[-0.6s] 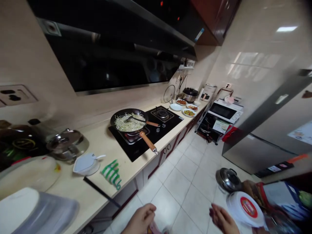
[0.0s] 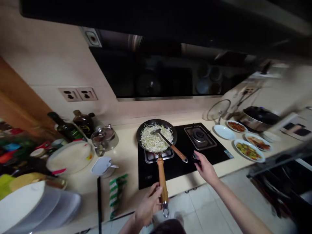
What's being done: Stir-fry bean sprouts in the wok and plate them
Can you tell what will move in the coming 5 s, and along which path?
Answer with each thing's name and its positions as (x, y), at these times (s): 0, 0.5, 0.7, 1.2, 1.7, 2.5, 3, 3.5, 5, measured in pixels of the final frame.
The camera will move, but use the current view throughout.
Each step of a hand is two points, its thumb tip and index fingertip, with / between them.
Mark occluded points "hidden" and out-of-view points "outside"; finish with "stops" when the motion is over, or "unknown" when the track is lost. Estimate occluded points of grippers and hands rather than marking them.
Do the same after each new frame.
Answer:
metal spatula with wooden handle: (170, 144) (186, 131) (187, 146) (176, 126) (172, 121) (190, 150) (167, 133) hidden (182, 139)
left hand: (162, 185)/(162, 186) (168, 179)/(165, 184) (167, 179)/(165, 185) (165, 183)/(163, 187) (165, 183)/(163, 184) (165, 182)/(163, 185) (165, 182)/(163, 186) (166, 182)/(163, 186) (162, 185)/(160, 189)
right hand: (196, 164)/(193, 154) (196, 137)/(188, 136) (196, 148)/(189, 151) (179, 121)/(178, 124) (176, 117)/(176, 118) (202, 156)/(195, 158) (176, 139)/(172, 140) unknown

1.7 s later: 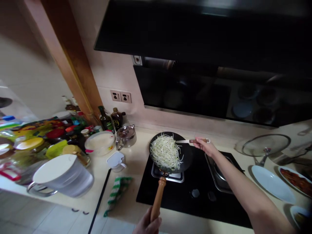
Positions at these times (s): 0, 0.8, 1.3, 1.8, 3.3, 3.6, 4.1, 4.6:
metal spatula with wooden handle: (190, 141) (203, 190) (180, 154) hidden (197, 169) (194, 175) (194, 169) (193, 157)
left hand: (162, 215)/(161, 214) (162, 214)/(160, 215) (162, 213)/(160, 216) (163, 215)/(159, 217) (158, 217)/(156, 218) (156, 216)/(155, 216) (156, 216)/(155, 217) (157, 216)/(155, 212)
right hand: (196, 138)/(196, 139) (219, 210)/(208, 207) (189, 167)/(184, 166) unknown

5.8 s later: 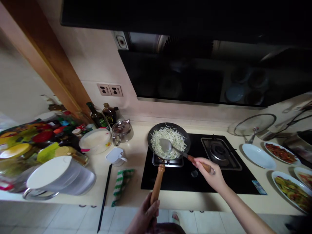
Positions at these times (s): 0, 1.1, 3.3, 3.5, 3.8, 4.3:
metal spatula with wooden handle: (187, 157) (181, 161) stops
left hand: (159, 198)/(158, 196) (143, 211)/(146, 207) outside outside unknown

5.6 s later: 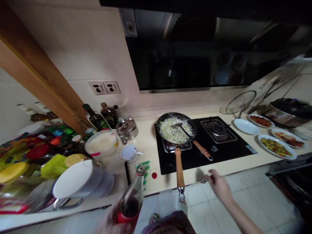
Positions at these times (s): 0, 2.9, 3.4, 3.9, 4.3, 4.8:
metal spatula with wooden handle: (194, 141) (213, 135) (213, 135) (213, 135) (213, 135) (212, 130)
glass sauce bottle with red label: (131, 203) (157, 157) (158, 157) (158, 157) (159, 156) (162, 155)
left hand: (125, 227)/(134, 196) (165, 159)/(162, 150) (165, 159)/(162, 150) (166, 159)/(162, 149) (167, 159)/(163, 150) (169, 154)/(165, 145)
right hand: (207, 174)/(204, 171) (228, 132)/(220, 134) (228, 133)/(221, 134) (228, 133)/(221, 134) (228, 133)/(221, 134) (228, 126)/(220, 127)

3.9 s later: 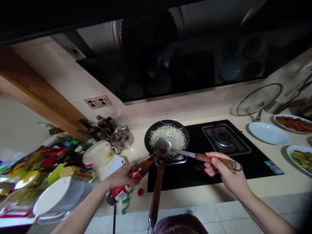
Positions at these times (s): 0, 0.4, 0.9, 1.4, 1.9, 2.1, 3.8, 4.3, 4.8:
metal spatula with wooden handle: (196, 156) (196, 156) (196, 149) (180, 137) (205, 128) (199, 117) (197, 145) stops
glass sauce bottle with red label: (132, 178) (132, 177) (136, 176) (127, 196) (130, 195) (135, 184) hidden hidden (137, 176)
left hand: (138, 182)/(141, 167) (139, 182)/(141, 168) (142, 177)/(144, 163) (132, 198)/(134, 183) (135, 196)/(133, 183) (140, 188)/(139, 170) unknown
right hand: (211, 156)/(207, 154) (212, 156)/(207, 154) (211, 146)/(206, 145) (190, 135)/(188, 134) (216, 121)/(212, 120) (204, 114)/(201, 115) (209, 142)/(204, 142) stops

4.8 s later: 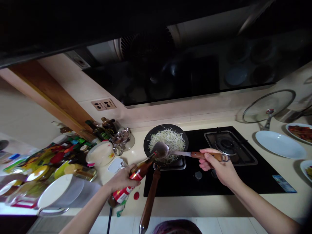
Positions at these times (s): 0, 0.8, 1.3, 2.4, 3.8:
metal spatula with wooden handle: (191, 155) (202, 145) hidden (162, 168) (162, 168)
glass sauce bottle with red label: (132, 179) (129, 191) (115, 208) outside hidden
small red bottle cap: (136, 196) (136, 196) (136, 196) outside outside
left hand: (139, 182)/(139, 172) (135, 191)/(134, 175) (120, 214)/(118, 191) outside unknown
right hand: (205, 153)/(201, 151) (217, 132)/(217, 136) unknown

